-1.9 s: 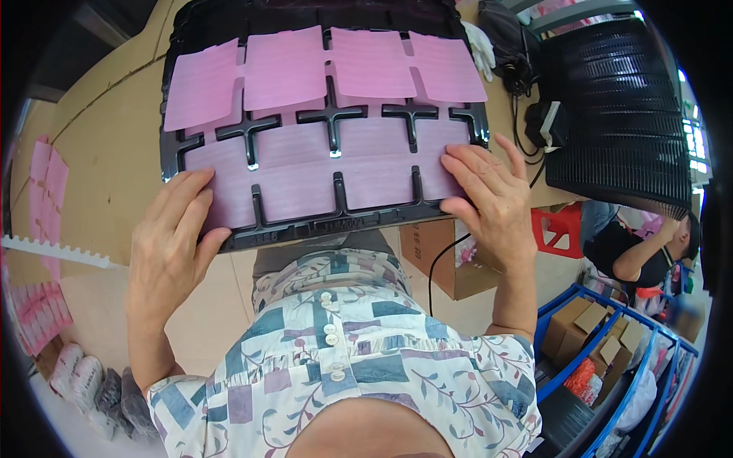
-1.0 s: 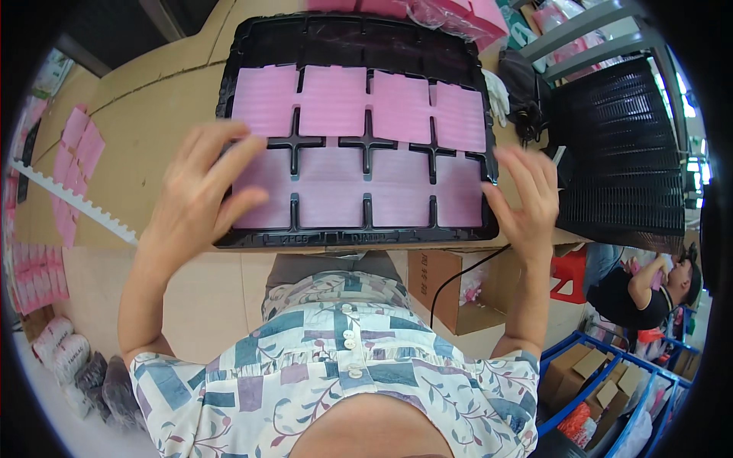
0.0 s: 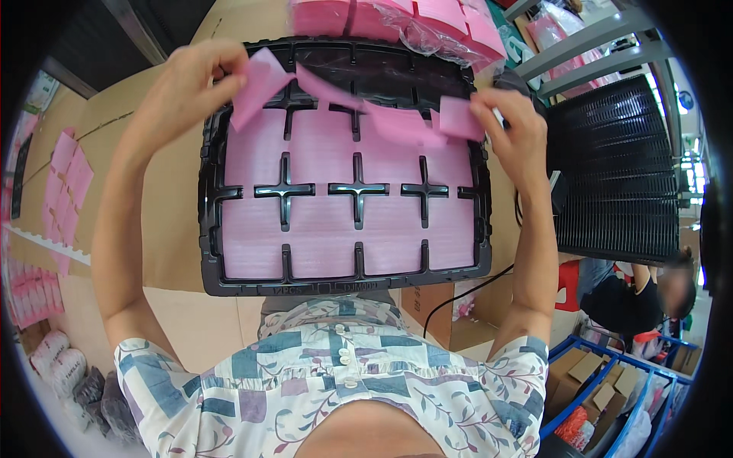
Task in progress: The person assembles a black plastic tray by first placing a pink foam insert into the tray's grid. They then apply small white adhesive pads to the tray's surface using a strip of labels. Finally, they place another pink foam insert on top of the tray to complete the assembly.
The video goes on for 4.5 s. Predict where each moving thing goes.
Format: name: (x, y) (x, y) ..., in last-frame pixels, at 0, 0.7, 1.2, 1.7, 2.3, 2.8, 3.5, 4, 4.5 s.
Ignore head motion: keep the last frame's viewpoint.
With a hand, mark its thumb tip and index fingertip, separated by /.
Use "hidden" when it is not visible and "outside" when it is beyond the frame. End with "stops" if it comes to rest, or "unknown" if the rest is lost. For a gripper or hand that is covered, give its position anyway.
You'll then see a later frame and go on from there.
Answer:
pink foam insert sheet: (355, 172) (360, 146) (357, 147) (358, 150) (356, 149) (352, 148) (351, 140) (361, 147) (593, 167)
black plastic grid tray: (355, 155) (355, 155) (355, 155) (355, 155) (355, 155) (355, 155) (352, 144) (361, 148) (576, 165)
left hand: (234, 84)/(232, 74) (342, 156)/(365, 104) (293, 141)/(283, 74) (275, 124)/(266, 72) (245, 85)/(241, 78) (292, 116)/(295, 90) (227, 177)/(221, 140) (192, 162)/(201, 121) (283, 208)/(308, 122)
right hand: (476, 111)/(479, 106) (459, 69)/(463, 63) (445, 114)/(454, 88) (456, 104)/(462, 87) (458, 103)/(458, 89) (452, 131)/(448, 98) (371, 291)/(380, 262) (370, 286)/(376, 275) (479, 371)/(483, 371)

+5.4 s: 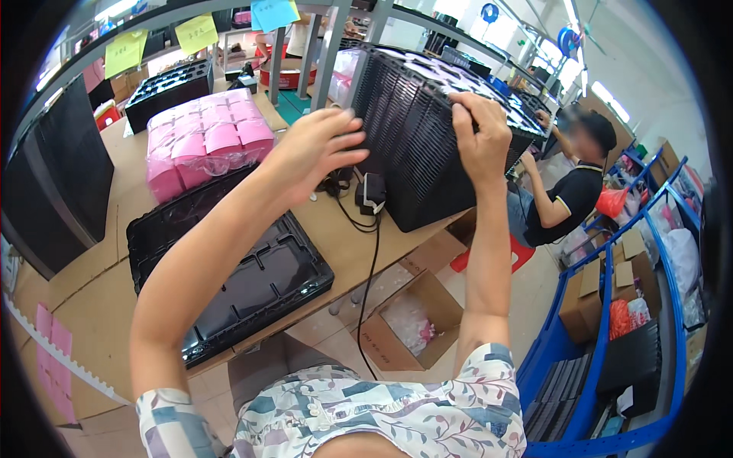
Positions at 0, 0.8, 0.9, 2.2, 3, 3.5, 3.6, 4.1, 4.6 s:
white strip of adhesive pads: (63, 357) (63, 357) (63, 357) (102, 368) (109, 350) (113, 346) stops
small white adhesive pad: hidden hidden hidden (151, 378) (180, 337) (182, 336) (182, 336) (175, 320) (168, 302)
left hand: (346, 112)/(348, 116) (122, 369)/(115, 359) (118, 374)/(109, 365) (150, 379)/(145, 370) (172, 373)/(170, 359) stops
right hand: (456, 109)/(455, 99) (482, 97)/(479, 89) (488, 101)/(486, 93) (162, 376)/(163, 373) (178, 328)/(181, 322) (180, 323)/(184, 319) (182, 324)/(183, 318) (185, 333)/(180, 326) (170, 301)/(176, 299)

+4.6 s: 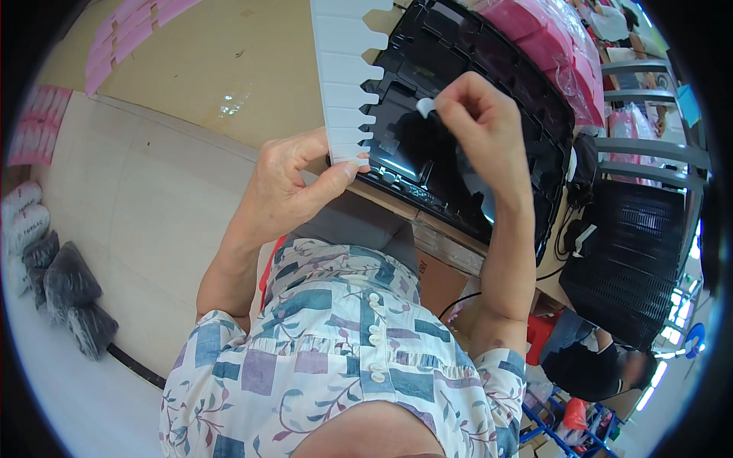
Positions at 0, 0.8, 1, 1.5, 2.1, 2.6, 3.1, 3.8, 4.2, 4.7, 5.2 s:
white strip of adhesive pads: (344, 78) (312, 66) (323, 56) (305, 62) (390, 47) (303, 35) (257, 51) (236, 88) (214, 125) (245, 163) (266, 37)
small white adhesive pad: hidden (356, 136) (362, 118) (383, 136) (477, 33) (441, 25) (445, 33) (446, 35) (443, 32) (474, 33) (571, 224)
left hand: (345, 166)/(360, 159) (353, 133)/(360, 124) (354, 115)/(362, 120) (373, 133)/(375, 128) (393, 147)/(399, 146) (375, 158)/(383, 161) (380, 184)/(387, 185) (382, 198)/(391, 202) (381, 199)/(388, 204) (381, 201)/(384, 205) (361, 155)/(366, 150)
right hand: (433, 109)/(437, 114) (369, 137)/(372, 134) (372, 139)/(378, 137) (399, 147)/(408, 151) (484, 31)/(481, 35) (448, 23)/(454, 23) (459, 24)/(464, 21) (459, 33)/(462, 34) (450, 34)/(456, 33) (484, 30)/(482, 38) (573, 227)/(573, 227)

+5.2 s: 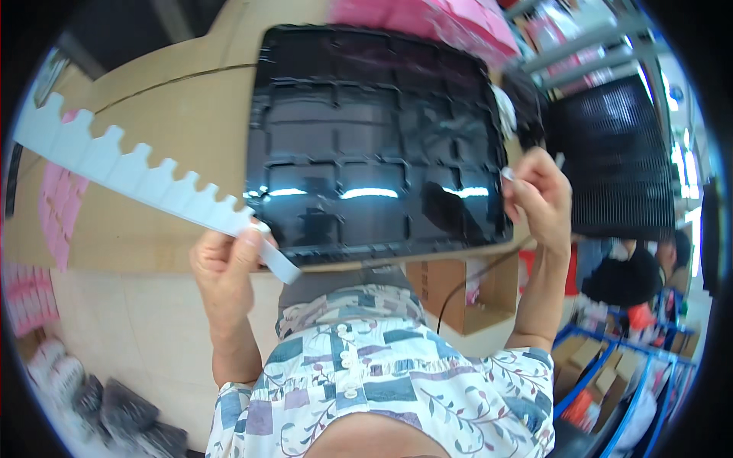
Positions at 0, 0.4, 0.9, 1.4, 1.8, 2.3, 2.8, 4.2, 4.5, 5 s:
white strip of adhesive pads: (137, 177) (151, 186) (157, 125) (170, 133) (213, 129) (215, 136) (203, 111) (132, 163) (121, 176) (203, 97)
small white adhesive pad: (507, 174) (510, 276) hidden hidden hidden hidden hidden hidden hidden hidden
small white adhesive pad: hidden hidden hidden (251, 190) (315, 208) (298, 210) (310, 203) hidden (278, 34) hidden
small white adhesive pad: hidden hidden hidden hidden hidden hidden (273, 162) (247, 191) (248, 195) (249, 161)
left hand: (246, 231)/(251, 222) (211, 207)/(212, 188) (236, 195)/(231, 169) (238, 192)/(239, 172) (301, 209)/(299, 190) (287, 211)/(290, 192) (262, 171)/(276, 164) (237, 204)/(249, 194) (238, 206)/(245, 197) (237, 165)/(240, 147)
right hand: (512, 177)/(512, 176) (516, 277)/(511, 280) (468, 276)/(468, 276) (479, 276)/(481, 280) (462, 236)/(465, 222) (309, 208)/(314, 201) (324, 193)/(324, 192) (280, 46)/(281, 41) (291, 32)/(293, 34) (284, 140)/(271, 140)

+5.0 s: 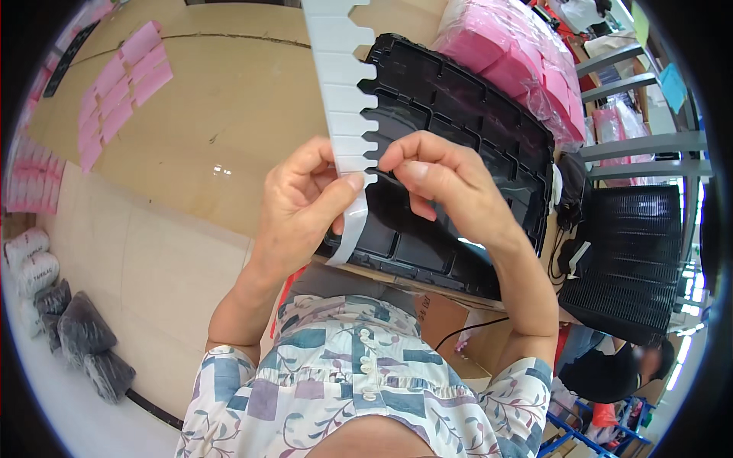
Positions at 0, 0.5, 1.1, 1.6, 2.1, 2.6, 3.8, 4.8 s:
white strip of adhesive pads: (342, 92) (345, 100) (288, 164) (243, 211) (289, 151) (280, 199) (303, 174) (382, 172)
small white adhesive pad: (368, 179) (389, 203) (526, 159) (533, 148) (528, 146) (529, 147) (569, 156) hidden
left hand: (355, 178)/(362, 160) (391, 178)/(391, 175) (392, 281)/(381, 281) (388, 280)/(378, 276) (392, 277)/(376, 276) (392, 274)/(379, 274) (392, 274)/(380, 271) (424, 259)/(427, 239)
right hand: (407, 172)/(390, 165) (403, 206)/(413, 207) (536, 163)/(534, 166) (540, 144)/(547, 144) (537, 143)/(540, 143) (534, 144)/(539, 143) (568, 154)/(566, 161) (447, 254)/(444, 241)

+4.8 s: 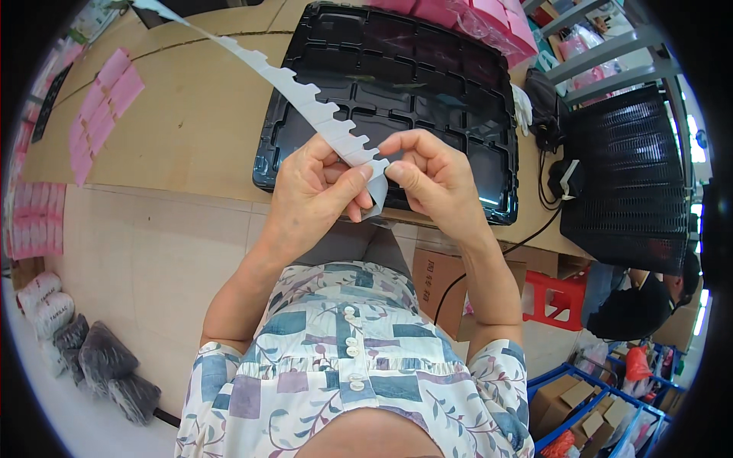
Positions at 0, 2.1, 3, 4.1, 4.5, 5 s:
white strip of adhesive pads: (298, 94) (297, 124) (198, 96) stops
small white adhesive pad: (379, 167) (462, 188) (437, 194) (447, 213) (447, 211) (455, 216)
left hand: (366, 171)/(367, 153) (347, 201)/(344, 205) (144, 183)/(134, 187) (405, 179)/(421, 168) (403, 176)/(420, 169) (408, 182)/(421, 171)
right hand: (393, 165)/(388, 155) (486, 185)/(495, 183) (520, 299)/(520, 303) (490, 187)/(497, 187) stops

